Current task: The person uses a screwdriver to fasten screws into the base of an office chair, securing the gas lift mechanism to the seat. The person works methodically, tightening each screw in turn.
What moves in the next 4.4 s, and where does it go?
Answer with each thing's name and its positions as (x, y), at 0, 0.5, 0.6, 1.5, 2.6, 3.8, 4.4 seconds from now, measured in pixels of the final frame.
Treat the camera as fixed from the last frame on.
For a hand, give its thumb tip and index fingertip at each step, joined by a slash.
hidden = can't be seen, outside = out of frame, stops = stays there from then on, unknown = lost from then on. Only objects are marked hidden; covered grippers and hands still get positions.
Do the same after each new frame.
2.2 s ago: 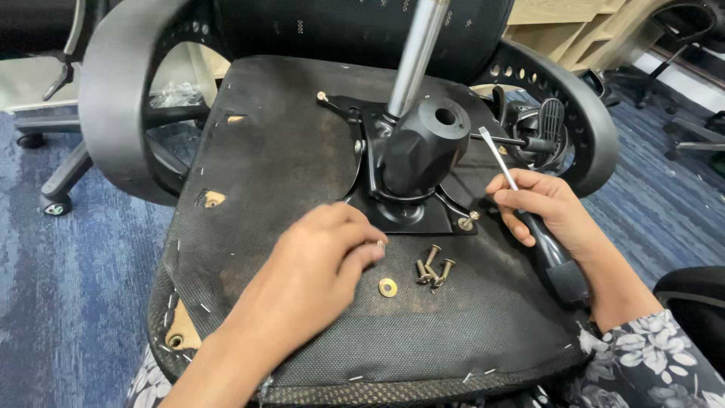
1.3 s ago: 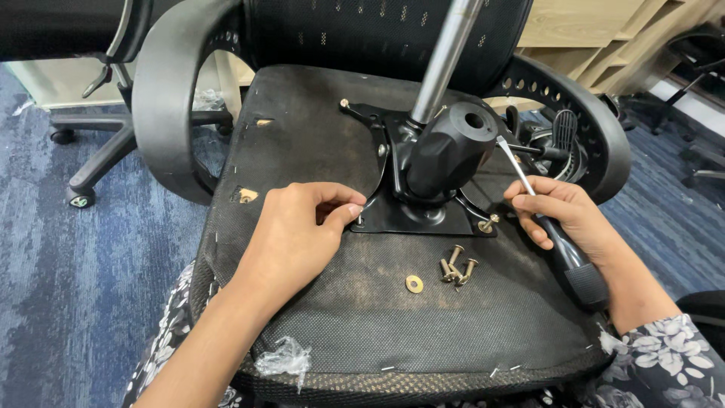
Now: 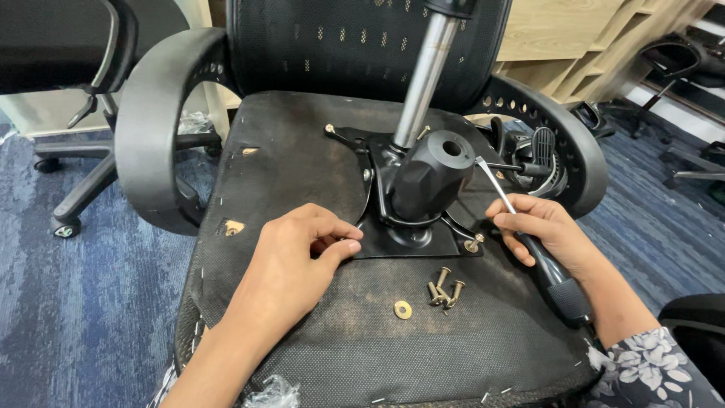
left hand: (352, 246)/(355, 232) (359, 256)/(357, 211) (358, 253)/(351, 212) (361, 252)/(350, 195) (359, 251)/(369, 201) (375, 257)/(376, 212) (378, 263)/(377, 211)

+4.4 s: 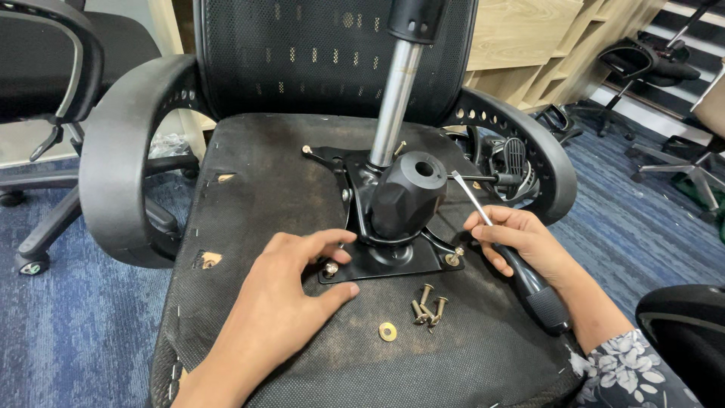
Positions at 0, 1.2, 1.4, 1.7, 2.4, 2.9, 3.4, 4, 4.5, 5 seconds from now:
black-handled screwdriver: (510, 256) (507, 268) (507, 272) (504, 276) (503, 273) (503, 272) (507, 272) (508, 272) (514, 283) (506, 275)
left hand: (355, 288)/(351, 235) (343, 274)/(338, 227) (343, 272)/(338, 228) (344, 269)/(337, 229) (336, 270)/(334, 230) (339, 268)/(334, 232) stops
right hand: (478, 230)/(469, 230) (473, 248)/(455, 239) (469, 250)/(452, 242) (459, 256)/(458, 250) (466, 250)/(452, 246) (462, 256)/(453, 249) (462, 250)/(460, 251) (459, 256)/(456, 250) (465, 255)/(450, 253) (457, 247)/(457, 252)

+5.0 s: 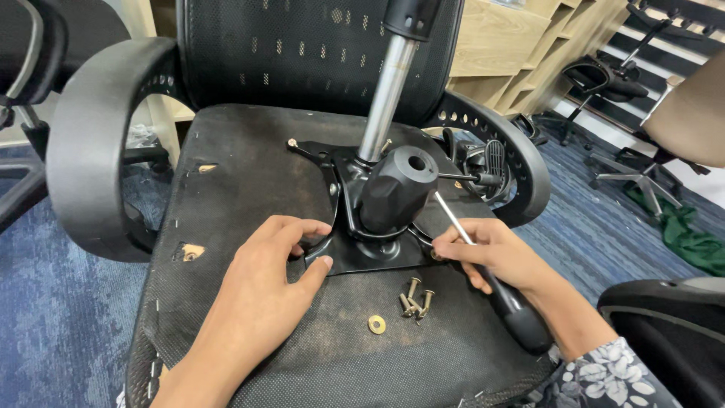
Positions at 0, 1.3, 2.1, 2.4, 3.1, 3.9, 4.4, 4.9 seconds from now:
black-handled screwdriver: (489, 275) (490, 276) (505, 264) (496, 260) (513, 298) (523, 164) (513, 171) (491, 161)
left hand: (330, 262)/(326, 228) (323, 266)/(321, 227) (303, 248)/(313, 228) (300, 238)/(311, 226) (454, 263)/(469, 250) (467, 266)/(455, 221) (442, 262)/(454, 220) (435, 273)/(462, 226)
right hand: (443, 248)/(442, 253) (451, 250)/(436, 245) (481, 227)/(466, 218) (490, 235)/(463, 206) (511, 249)/(470, 259) (511, 184)/(492, 176) (503, 193)/(483, 180) (495, 179)/(470, 166)

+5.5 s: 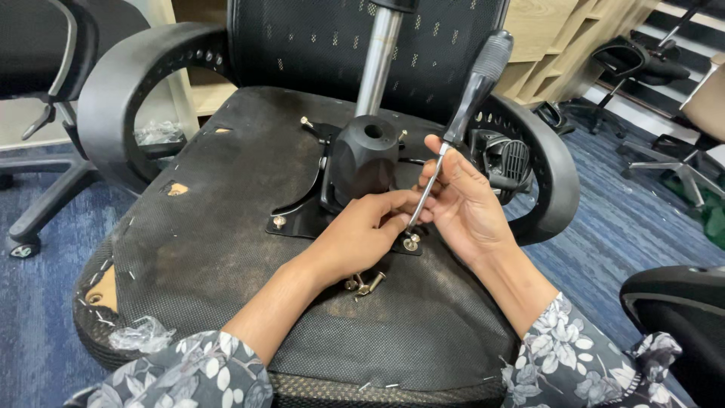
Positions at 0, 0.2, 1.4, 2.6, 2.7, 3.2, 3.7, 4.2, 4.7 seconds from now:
black-handled screwdriver: (453, 133) (446, 136) (437, 139) (445, 140) (447, 140) (459, 145) (451, 143) (460, 148) (447, 144)
left hand: (404, 221)/(426, 204) (415, 223)/(428, 204) (415, 222)/(423, 215) (415, 222)/(420, 217) (416, 221)/(424, 215) (417, 226)/(425, 218) (415, 226)/(420, 227) (398, 228)/(423, 219) (415, 245)/(420, 230)
right hand: (454, 157)/(429, 144) (448, 159)/(424, 144) (436, 168)/(416, 140) (452, 162)/(437, 130) (449, 164)/(438, 130) (448, 182)/(449, 158) (457, 166)/(424, 137) (452, 176)/(450, 157) (456, 167)/(438, 149)

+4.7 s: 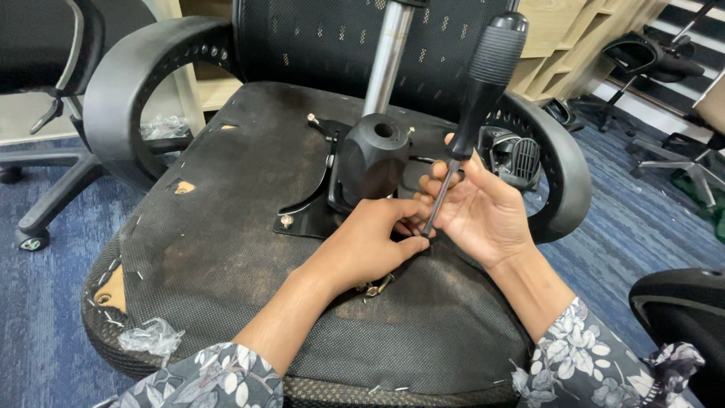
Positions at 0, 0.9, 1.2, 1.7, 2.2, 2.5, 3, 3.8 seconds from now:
left hand: (428, 244)/(433, 228) (427, 226)/(434, 224) (428, 224)/(436, 223) (431, 230)/(438, 223) (426, 224)/(442, 219) (430, 230)/(430, 227) (427, 229)/(425, 228) (426, 224)/(427, 226)
right hand: (473, 164)/(455, 145) (472, 167)/(448, 138) (468, 164)/(435, 140) (458, 177)/(438, 153) (458, 173)/(459, 168) (468, 167)/(448, 167) (455, 172)/(436, 150) (455, 175)/(429, 148)

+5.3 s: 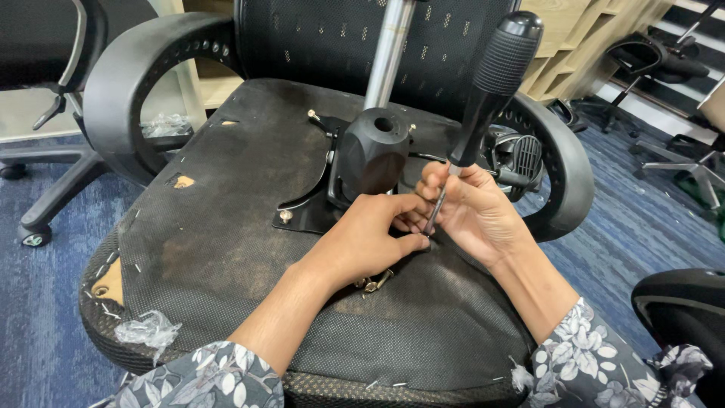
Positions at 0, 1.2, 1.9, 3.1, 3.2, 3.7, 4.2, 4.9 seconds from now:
left hand: (426, 242)/(431, 224) (417, 241)/(432, 218) (432, 220)/(437, 221) (423, 214)/(429, 221) (423, 215)/(429, 220) (433, 217)/(434, 215) (427, 213)/(433, 219) (421, 209)/(427, 210)
right hand: (450, 180)/(447, 175) (447, 177)/(442, 162) (443, 182)/(434, 161) (475, 167)/(433, 150) (463, 165)/(432, 145) (452, 176)/(448, 158) (451, 171)/(437, 159) (451, 178)/(452, 165)

